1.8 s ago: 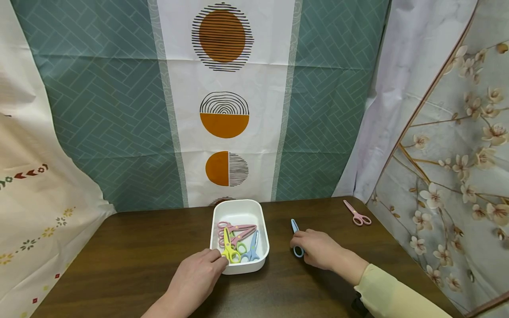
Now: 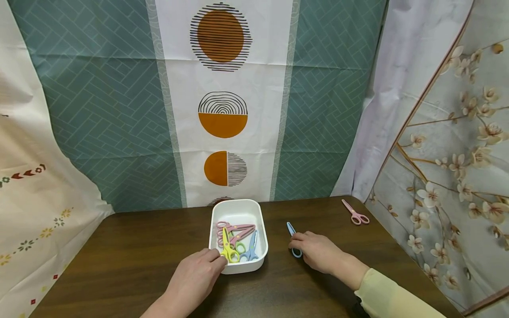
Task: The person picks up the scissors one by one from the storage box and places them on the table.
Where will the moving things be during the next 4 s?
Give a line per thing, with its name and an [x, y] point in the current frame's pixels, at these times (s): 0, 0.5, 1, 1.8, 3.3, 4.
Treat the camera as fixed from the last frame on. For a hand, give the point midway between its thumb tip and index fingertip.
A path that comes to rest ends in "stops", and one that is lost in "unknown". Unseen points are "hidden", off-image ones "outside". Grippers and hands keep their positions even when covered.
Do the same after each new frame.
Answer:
light blue scissors: [294, 236] [295, 237] [296, 238] [297, 237] [299, 237] [305, 230]
right hand: [295, 252] [293, 251] [291, 257] [292, 262] [294, 262] [299, 253]

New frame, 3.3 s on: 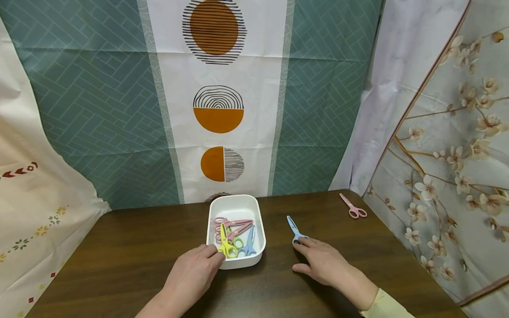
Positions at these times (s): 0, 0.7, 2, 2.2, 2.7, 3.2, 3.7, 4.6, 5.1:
light blue scissors: [297, 232] [302, 225] [323, 210] [325, 209] [331, 208] [335, 208] stops
right hand: [292, 257] [297, 248] [317, 229] [320, 228] [326, 226] [330, 226] [333, 226] [339, 222] [341, 221]

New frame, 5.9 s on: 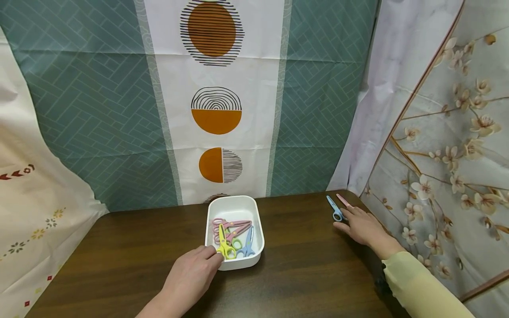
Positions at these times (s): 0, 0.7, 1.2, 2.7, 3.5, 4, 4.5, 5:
right hand: [335, 218] [292, 217] [258, 226] [222, 252] [222, 255] [223, 252] stops

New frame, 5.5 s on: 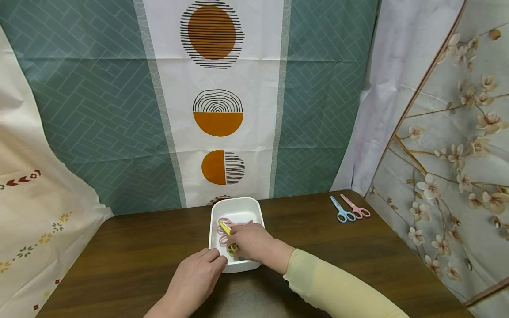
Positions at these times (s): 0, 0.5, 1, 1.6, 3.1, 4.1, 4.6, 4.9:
yellow scissors: [231, 235] [232, 234] [233, 233] [234, 232] [242, 220] [267, 214] [281, 216] [284, 221]
right hand: [229, 252] [229, 249] [229, 250] [231, 248] [239, 234] [264, 228] [277, 229] [281, 234]

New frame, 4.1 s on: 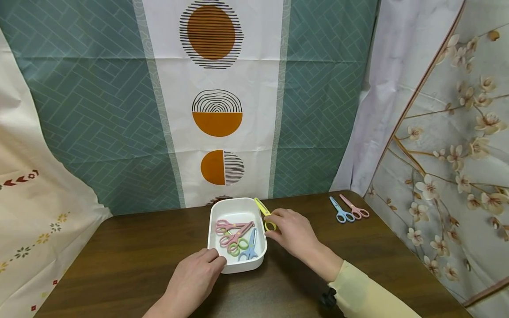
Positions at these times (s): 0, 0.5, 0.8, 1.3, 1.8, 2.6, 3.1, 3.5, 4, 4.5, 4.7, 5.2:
yellow scissors: [266, 215] [280, 216] [284, 222] [287, 231] [288, 232] [288, 233] [288, 233] [289, 234] [290, 234] [290, 233] [290, 232] [293, 227]
right hand: [263, 228] [276, 229] [280, 234] [284, 241] [286, 246] [286, 246] [287, 251] [289, 257] [290, 260] [290, 259] [290, 258] [292, 252]

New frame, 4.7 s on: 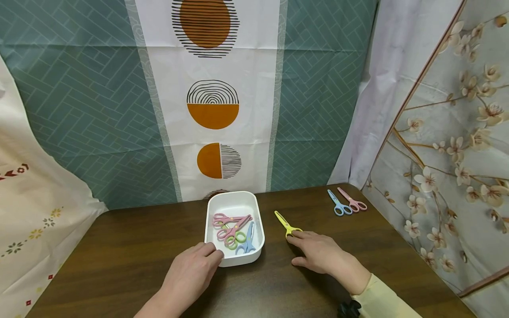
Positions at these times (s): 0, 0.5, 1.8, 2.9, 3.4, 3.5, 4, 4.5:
yellow scissors: [288, 226] [290, 221] [315, 207] [319, 205] stops
right hand: [288, 252] [289, 246] [309, 226] [313, 223] stops

